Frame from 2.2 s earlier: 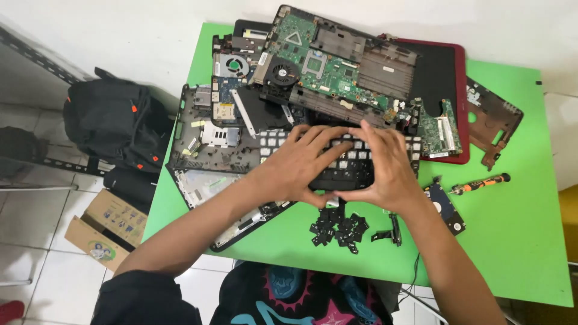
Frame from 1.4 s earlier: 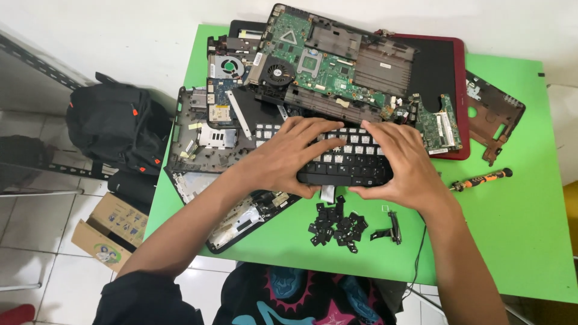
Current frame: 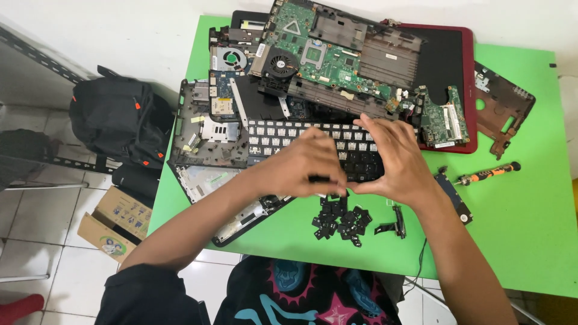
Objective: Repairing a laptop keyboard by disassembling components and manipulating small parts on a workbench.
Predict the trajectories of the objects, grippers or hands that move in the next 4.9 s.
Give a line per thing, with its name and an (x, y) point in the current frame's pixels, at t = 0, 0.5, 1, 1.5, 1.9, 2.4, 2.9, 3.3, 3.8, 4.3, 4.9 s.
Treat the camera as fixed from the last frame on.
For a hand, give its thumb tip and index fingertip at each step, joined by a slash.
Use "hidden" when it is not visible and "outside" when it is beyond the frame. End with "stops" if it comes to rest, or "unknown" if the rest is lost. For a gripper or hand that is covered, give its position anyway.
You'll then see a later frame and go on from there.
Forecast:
black laptop keyboard: (331, 152) (328, 151) (326, 152) (325, 152) (325, 151) (324, 151) (322, 152) (324, 152) (327, 153) (308, 156) (311, 150)
left hand: (346, 196)/(343, 190) (356, 170)/(354, 157) (350, 163)/(347, 154) (348, 167)/(342, 159) (348, 224)/(342, 219) (360, 169)/(359, 158) (360, 164)/(353, 152) (345, 222)/(337, 212) (347, 193)/(347, 129) (341, 155)/(340, 130) (354, 176)/(357, 163)
right hand: (344, 182)/(363, 114) (339, 181)/(364, 117) (335, 183)/(359, 118) (337, 181)/(356, 117) (338, 181)/(365, 114) (335, 179)/(369, 117) (335, 187)/(366, 121) (333, 181)/(371, 114) (341, 183)/(382, 111) (348, 193)/(365, 117) (345, 188)/(386, 110)

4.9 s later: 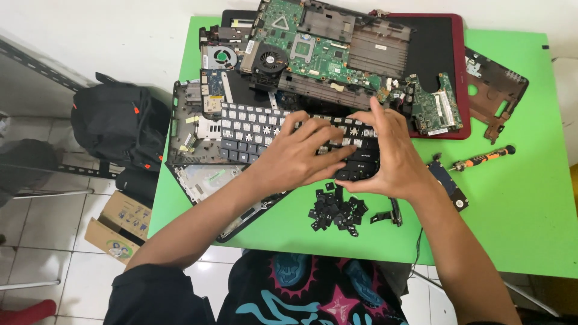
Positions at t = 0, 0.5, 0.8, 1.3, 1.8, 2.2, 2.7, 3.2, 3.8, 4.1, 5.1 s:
left hand: (345, 165)/(348, 152) (345, 160)/(342, 151) (346, 186)/(343, 180) (331, 198)/(344, 121) (334, 169)/(341, 114) (334, 165)/(337, 113) (337, 167)/(339, 114) (335, 157)/(344, 119) (330, 157)/(347, 113) (332, 158)/(346, 112) (378, 137)/(377, 116)
right hand: (339, 178)/(372, 98) (329, 179)/(357, 106) (336, 176)/(364, 101) (341, 175)/(390, 93) (383, 128)/(387, 122) (376, 140)/(381, 128) (372, 143)/(385, 134) (383, 129)/(398, 116) (395, 142)/(390, 133) (398, 138)/(394, 133) (387, 127)/(394, 107)

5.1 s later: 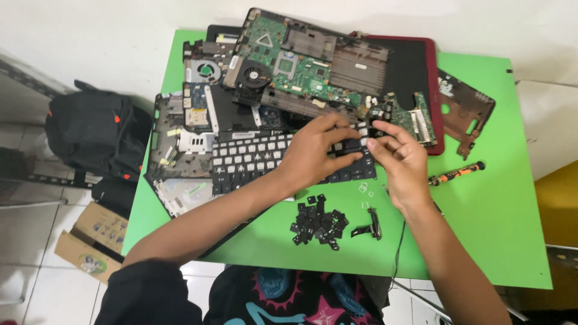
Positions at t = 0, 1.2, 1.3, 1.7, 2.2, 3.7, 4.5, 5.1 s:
orange and black screwdriver: (456, 173) (456, 173) (456, 173) (456, 173) (454, 172) (387, 136) stops
left hand: (359, 153)/(359, 133) (365, 140)/(364, 131) (365, 135)/(361, 134) (353, 151)/(352, 143) (338, 194)/(336, 138) (337, 188)/(343, 157) stops
right hand: (368, 143)/(375, 124) (376, 149)/(394, 118) (375, 148)/(393, 118) (369, 151)/(372, 128) (455, 154)/(466, 188) (391, 133)/(381, 130) (383, 135)/(378, 134) (386, 137)/(382, 132)

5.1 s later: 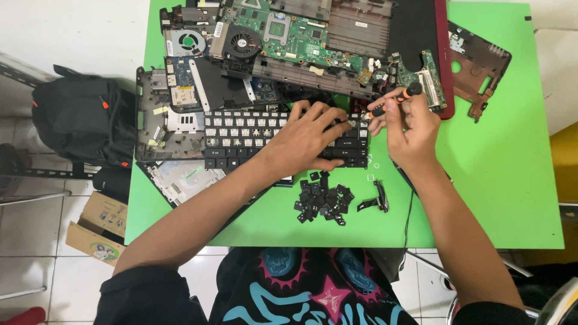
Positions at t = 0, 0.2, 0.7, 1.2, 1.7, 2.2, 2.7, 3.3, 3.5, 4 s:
orange and black screwdriver: (392, 103) (391, 102) (387, 105) (385, 109) (396, 103) (434, 90) (433, 89) (434, 87) (431, 87) (439, 81)
left hand: (340, 163)/(345, 129) (340, 163)/(345, 127) (341, 163)/(345, 129) (340, 162)/(344, 129) (342, 163)/(345, 129) (362, 119)/(360, 123) (365, 116)/(362, 120) (365, 125)/(356, 135) (354, 119)/(357, 128) (359, 116)/(361, 134)
right hand: (392, 103)/(388, 98) (389, 103)/(385, 99) (386, 106)/(382, 102) (382, 109)/(378, 105) (397, 103)/(393, 99) (439, 89)/(428, 87) (435, 84)/(430, 87) (441, 76)/(434, 87) (439, 76)/(430, 86) (448, 72)/(438, 81)

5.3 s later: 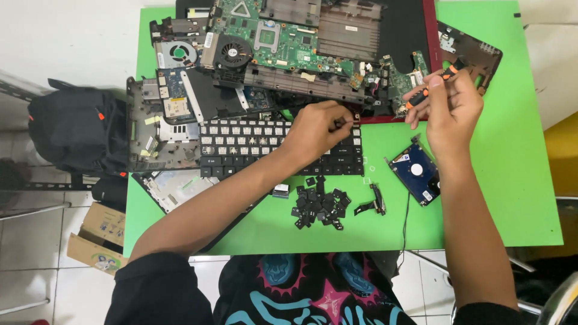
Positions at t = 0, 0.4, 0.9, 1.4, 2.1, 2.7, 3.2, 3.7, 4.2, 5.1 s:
orange and black screwdriver: (432, 87) (428, 88) (424, 89) (400, 112) (395, 149) (395, 149) (395, 149) (395, 149) (397, 135) (401, 111)
left hand: (349, 125)/(352, 122) (348, 126)/(350, 126) (340, 131)/(352, 128) (347, 129)/(357, 131) (339, 140)/(322, 131) (333, 127)/(333, 109) (336, 119)/(337, 104) (314, 123)/(346, 109) (328, 120)/(335, 117) (347, 139)/(343, 111)
right hand: (434, 77)/(427, 86) (433, 78)/(425, 86) (428, 78)/(419, 86) (398, 97)/(391, 102) (379, 120)/(391, 123) (358, 137)/(367, 129) (355, 126)/(363, 119) (390, 112)/(380, 103) (375, 118)/(372, 116) (410, 101)/(406, 94)

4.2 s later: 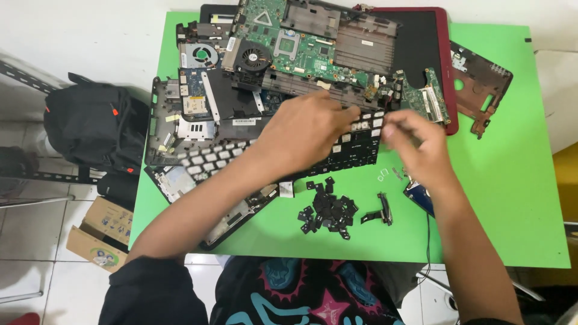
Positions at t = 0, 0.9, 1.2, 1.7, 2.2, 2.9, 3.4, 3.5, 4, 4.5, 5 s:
orange and black screwdriver: (408, 145) (412, 122) (405, 116) (403, 113) (401, 115) (405, 113) (404, 114) (405, 113) (403, 114) (401, 118) (430, 119)
left hand: (342, 126)/(348, 124) (358, 147)/(355, 119) (359, 148)/(359, 120) (358, 148)/(360, 114) (356, 148)/(359, 115) (357, 148)/(360, 116) (356, 147)/(360, 115) (357, 148)/(360, 115) (357, 148)/(360, 115) (358, 147)/(359, 116) (360, 133)/(366, 132)
right hand: (386, 128)/(383, 126) (421, 113)/(418, 106) (413, 109)/(412, 106) (417, 102)/(412, 106) (411, 107)/(412, 109) (422, 101)/(419, 106) (419, 102)/(416, 107) (418, 102)/(414, 108) (415, 105)/(414, 108) (412, 113)/(415, 109) (440, 104)/(441, 111)

